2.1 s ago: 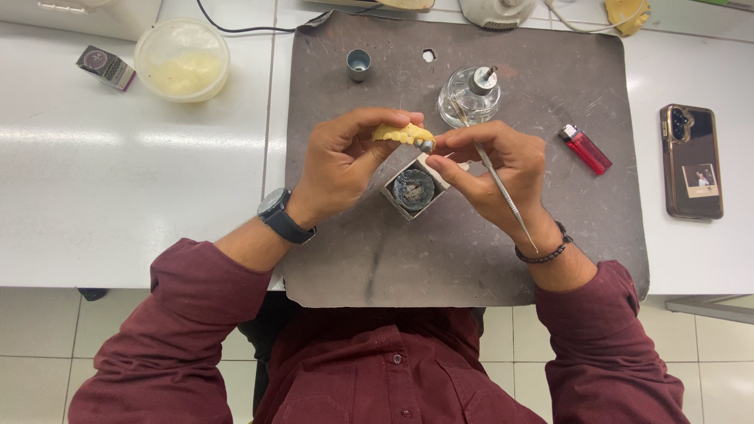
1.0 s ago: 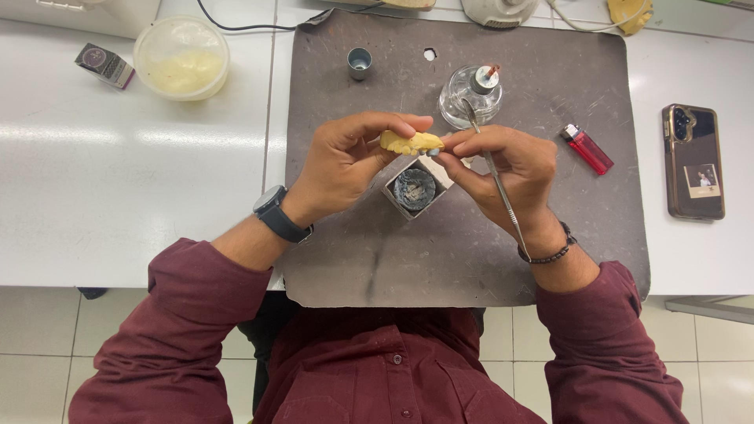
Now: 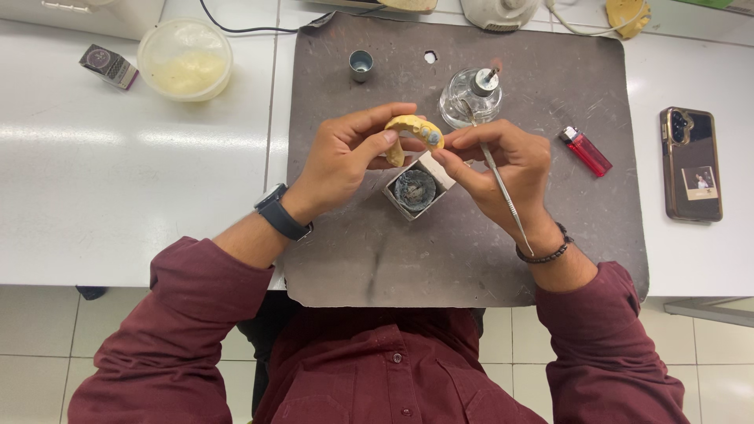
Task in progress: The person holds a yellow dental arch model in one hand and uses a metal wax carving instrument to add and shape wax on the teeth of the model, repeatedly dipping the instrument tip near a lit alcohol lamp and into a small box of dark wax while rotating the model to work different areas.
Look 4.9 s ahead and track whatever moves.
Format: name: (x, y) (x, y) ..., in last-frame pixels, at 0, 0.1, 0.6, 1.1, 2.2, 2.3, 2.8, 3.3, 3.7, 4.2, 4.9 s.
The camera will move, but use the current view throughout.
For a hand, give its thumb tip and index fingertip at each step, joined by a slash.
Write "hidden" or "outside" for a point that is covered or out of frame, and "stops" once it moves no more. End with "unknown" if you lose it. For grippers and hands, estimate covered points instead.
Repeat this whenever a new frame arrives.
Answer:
yellow dental arch model: (412, 130) (412, 131) (418, 132) (418, 128) (385, 100) (385, 99) (383, 102) (386, 101) (380, 96) (382, 97) (386, 100)
metal wax carving instrument: (500, 180) (499, 178) (504, 177) (516, 158) (546, 122) (545, 122) (543, 122) (539, 119) (496, 161) (486, 191) (501, 187)
left hand: (392, 135)/(413, 106) (392, 137)/(412, 110) (396, 146)/(414, 112) (410, 178)/(420, 106) (386, 139)/(380, 68) (384, 137)/(379, 67) (382, 138)/(380, 68) (385, 138)/(380, 67) (383, 130)/(372, 63) (386, 133)/(376, 63) (390, 139)/(381, 68)
right hand: (442, 149)/(457, 139) (442, 148)/(457, 139) (447, 144)/(463, 137) (456, 137)/(464, 132) (519, 91)/(529, 97) (520, 88)/(530, 95) (517, 89)/(527, 92) (511, 93)/(523, 89) (450, 169)/(456, 163) (443, 188)/(461, 188) (454, 177)/(470, 175)

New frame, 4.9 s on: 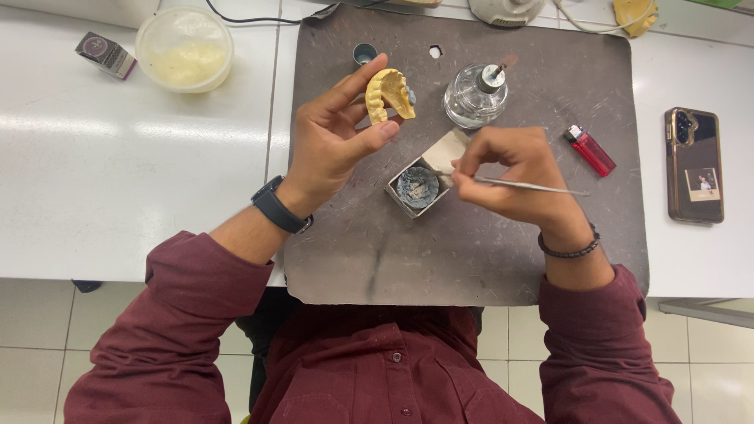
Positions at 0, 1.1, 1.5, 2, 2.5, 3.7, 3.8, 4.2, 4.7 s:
yellow dental arch model: (389, 94) (415, 141) (414, 140) (411, 142) (399, 149) stops
metal wax carving instrument: (504, 184) (538, 163) (536, 162) (535, 161) (518, 170) (512, 169) (512, 170) (515, 170) (524, 165)
left hand: (393, 134)/(384, 61) (409, 185)/(425, 113) (409, 185)/(424, 112) (406, 186)/(422, 116) (390, 189)/(408, 122) (386, 187)/(403, 123) stops
right hand: (457, 174)/(473, 171) (479, 143)/(504, 145) (475, 144)/(500, 146) (474, 141)/(499, 144) (459, 149)/(480, 155) (453, 147)/(472, 155) (452, 148)/(471, 155) (454, 148)/(474, 155) (469, 133)/(487, 141)

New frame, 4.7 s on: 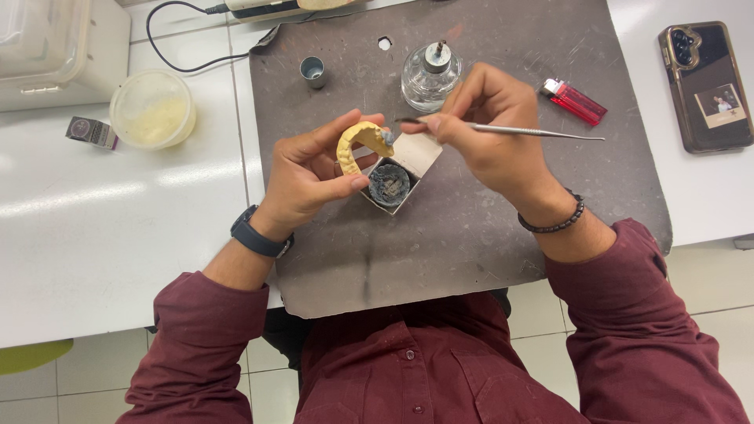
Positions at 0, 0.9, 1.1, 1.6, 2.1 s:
yellow dental arch model: (363, 141) (375, 113) (378, 112) (375, 120) (366, 111)
metal wax carving instrument: (500, 130) (485, 117) (482, 121) (491, 127) (526, 79)
left hand: (364, 180)/(361, 113) (371, 153)/(366, 94) (371, 148)/(370, 92) (359, 120)/(371, 92) (349, 111)/(357, 82)
right hand: (435, 110)/(455, 114) (429, 112)/(437, 86) (422, 120)/(434, 91) (448, 105)/(444, 96) (489, 45)/(505, 51)

